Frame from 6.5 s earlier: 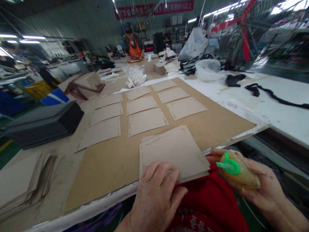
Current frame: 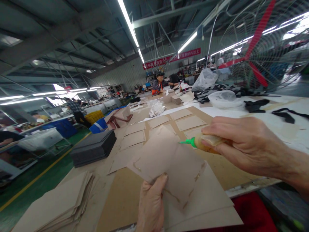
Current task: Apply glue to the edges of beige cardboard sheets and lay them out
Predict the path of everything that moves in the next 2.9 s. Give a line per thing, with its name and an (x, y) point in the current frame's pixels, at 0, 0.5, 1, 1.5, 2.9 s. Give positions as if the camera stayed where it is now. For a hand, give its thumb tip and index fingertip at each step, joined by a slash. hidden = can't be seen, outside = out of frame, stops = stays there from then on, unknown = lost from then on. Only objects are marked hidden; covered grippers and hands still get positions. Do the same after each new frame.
glue bottle with green nozzle: (210, 142) (208, 146) (209, 147) (222, 156) (206, 140)
beige cardboard sheet: (167, 164) (166, 163) (166, 164) (160, 162) (175, 173)
left hand: (166, 172)/(161, 161) (164, 171)/(157, 161) (166, 173)/(159, 162) (160, 169)/(155, 164) (170, 177)/(165, 167)
right hand: (205, 138)/(204, 140) (209, 144)/(215, 152) (211, 144)/(217, 154) (217, 151)/(216, 157) (204, 138)/(201, 138)

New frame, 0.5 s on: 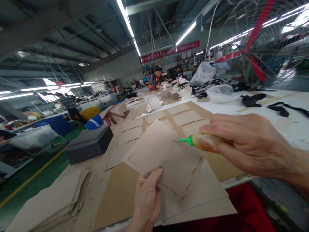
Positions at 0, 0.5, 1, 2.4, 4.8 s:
glue bottle with green nozzle: (207, 141) (208, 142) (220, 151) (205, 136) hidden
beige cardboard sheet: (163, 159) (163, 160) (158, 158) (173, 169) (114, 185)
beige cardboard sheet: (199, 196) (199, 196) (199, 196) (199, 196) (189, 185)
left hand: (162, 167)/(154, 157) (163, 169)/(156, 158) (157, 165)/(152, 160) (167, 173)/(162, 163) (168, 221)/(166, 204)
right hand: (207, 140)/(214, 147) (209, 139)/(215, 149) (215, 147)/(214, 152) (202, 133)/(199, 133) unknown

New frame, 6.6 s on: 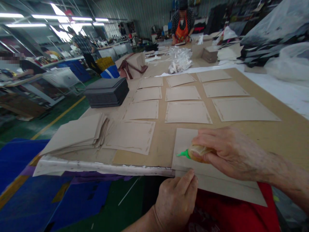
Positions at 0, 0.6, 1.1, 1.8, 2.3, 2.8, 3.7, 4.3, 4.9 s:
glue bottle with green nozzle: (199, 153) (196, 129) (197, 128) (206, 124) (239, 125) (254, 126) outside outside outside
beige cardboard sheet: (212, 169) (212, 163) (213, 162) (209, 161) (207, 159) (207, 159) (207, 159) (207, 157) (213, 159)
left hand: (194, 188)/(197, 180) (193, 187)/(197, 181) (192, 185)/(196, 180) (186, 183)/(194, 177) (185, 181)/(193, 176) (185, 181)/(194, 177) (187, 181)/(194, 177) (187, 181)/(194, 177) (203, 188)/(202, 177)
right hand: (196, 153)/(201, 159) (193, 127)/(198, 129) (192, 124)/(197, 127) (204, 120)/(211, 122) (234, 121)/(245, 125) (248, 121)/(259, 126) (306, 172)/outside outside outside

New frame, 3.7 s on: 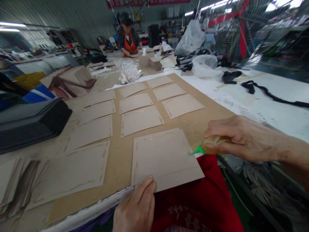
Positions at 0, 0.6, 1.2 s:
glue bottle with green nozzle: (215, 144) (231, 163) (238, 148)
left hand: (148, 193)/(156, 183) (148, 192)/(155, 184) (159, 192)/(158, 181)
right hand: (208, 146)/(215, 149) (224, 162)/(226, 167) (233, 147)/(227, 143)

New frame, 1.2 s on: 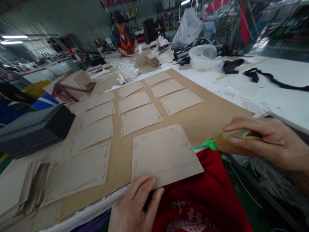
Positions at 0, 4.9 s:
beige cardboard sheet: (163, 156) (202, 81)
left hand: (158, 188)/(156, 178) (91, 131)/(93, 133)

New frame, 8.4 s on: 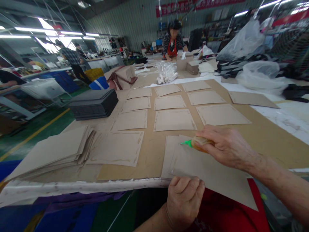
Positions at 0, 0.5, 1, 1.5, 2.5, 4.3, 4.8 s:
glue bottle with green nozzle: (201, 144) (201, 137) (215, 134) (238, 136) (288, 169) outside outside
beige cardboard sheet: (211, 169) (208, 166) (206, 165) (206, 163) (204, 161) (207, 160) (206, 159)
left hand: (201, 190)/(204, 185) (199, 191)/(204, 184) (197, 187)/(203, 183) (195, 185)/(202, 182) (193, 183)/(200, 181) (197, 181)/(205, 180) (204, 183)/(207, 182)
right hand: (196, 142)/(198, 143) (197, 134)/(197, 136) (209, 131)/(213, 133) (233, 131)/(238, 134) (279, 165)/(283, 171) outside/(308, 190) outside

